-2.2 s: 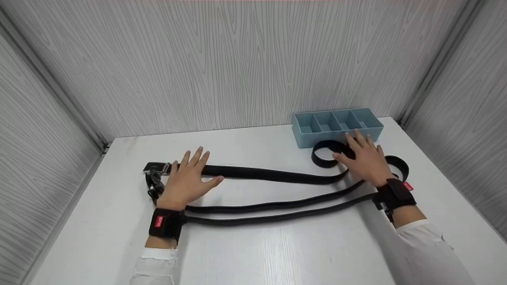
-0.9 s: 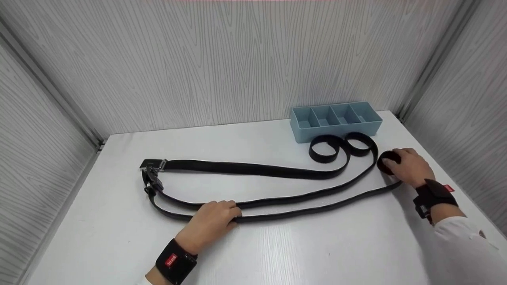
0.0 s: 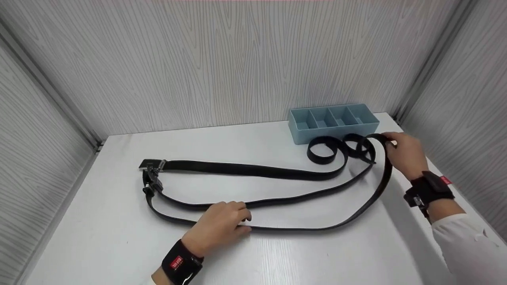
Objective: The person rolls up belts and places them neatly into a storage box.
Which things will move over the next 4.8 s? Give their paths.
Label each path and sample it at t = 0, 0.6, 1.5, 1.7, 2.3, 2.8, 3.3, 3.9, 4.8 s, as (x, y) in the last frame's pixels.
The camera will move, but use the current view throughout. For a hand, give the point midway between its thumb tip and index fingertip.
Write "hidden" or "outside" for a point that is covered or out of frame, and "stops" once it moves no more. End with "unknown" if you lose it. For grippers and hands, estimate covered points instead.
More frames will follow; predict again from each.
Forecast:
black belt with metal buckle: (293, 230) (276, 265) (315, 270) (320, 269) (321, 264) (322, 263) (323, 257) (315, 254) (317, 248)
left hand: (247, 220) (283, 175) (278, 168) (275, 166) (281, 175) (282, 174) (281, 171) (277, 171) (280, 175)
right hand: (381, 135) (315, 137) (299, 167) (293, 168) (289, 169) stops

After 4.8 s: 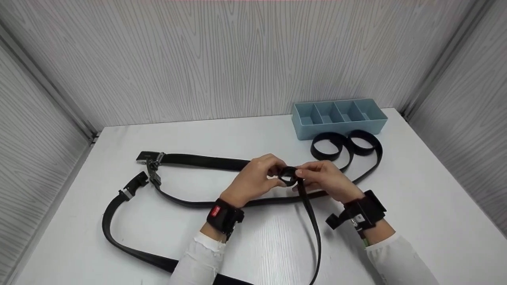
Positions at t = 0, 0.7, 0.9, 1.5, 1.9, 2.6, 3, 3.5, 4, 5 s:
black belt with metal buckle: (319, 249) (312, 246) (309, 244) (312, 239) (312, 236) (308, 235) (310, 232) (303, 230) (305, 227) (300, 223)

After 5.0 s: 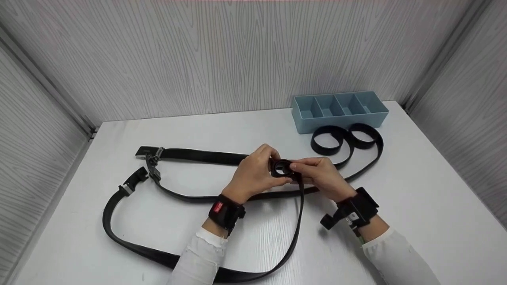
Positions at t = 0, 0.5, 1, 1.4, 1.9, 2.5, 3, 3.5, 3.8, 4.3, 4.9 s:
black belt with metal buckle: (300, 217) (306, 214) (297, 212) (303, 208) (301, 207) (297, 204) (303, 201) (293, 200) (296, 200) (300, 199) (296, 196)
left hand: (281, 167) (285, 173) (281, 167) (285, 174) (285, 172) (284, 169) (287, 176) (283, 168) (285, 171) (287, 174) (285, 170)

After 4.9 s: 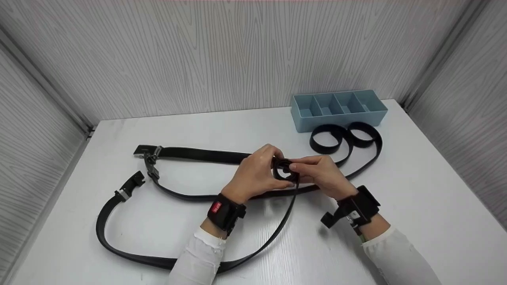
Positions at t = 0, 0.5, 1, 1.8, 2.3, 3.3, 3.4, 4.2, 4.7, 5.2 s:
black belt with metal buckle: (295, 195) (301, 193) (294, 186) (300, 187) (293, 181) (301, 180) (299, 178) (297, 179) (294, 180) (287, 172)

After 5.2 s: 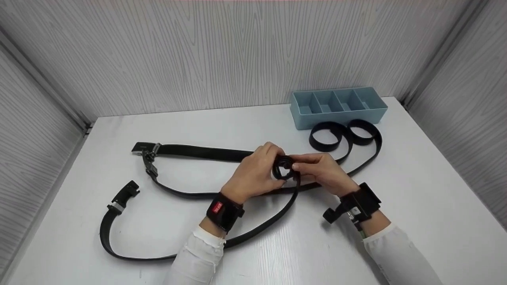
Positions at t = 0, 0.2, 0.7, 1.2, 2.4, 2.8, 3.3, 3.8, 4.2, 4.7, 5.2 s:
left hand: (280, 165) (280, 168) (285, 175) (280, 167) (282, 169) (287, 176) (282, 168) (283, 170) (288, 175) (281, 167) (287, 176)

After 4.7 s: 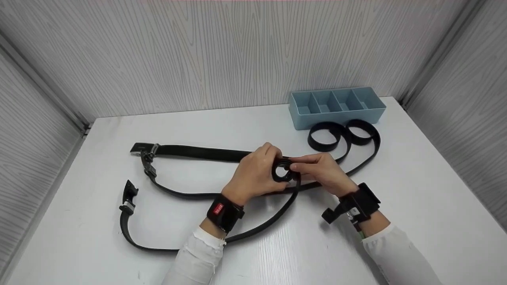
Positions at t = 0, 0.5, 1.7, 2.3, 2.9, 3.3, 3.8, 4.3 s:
left hand: (279, 167) (286, 176) (285, 170) (282, 164) (286, 172) (284, 169) (283, 168) (286, 174)

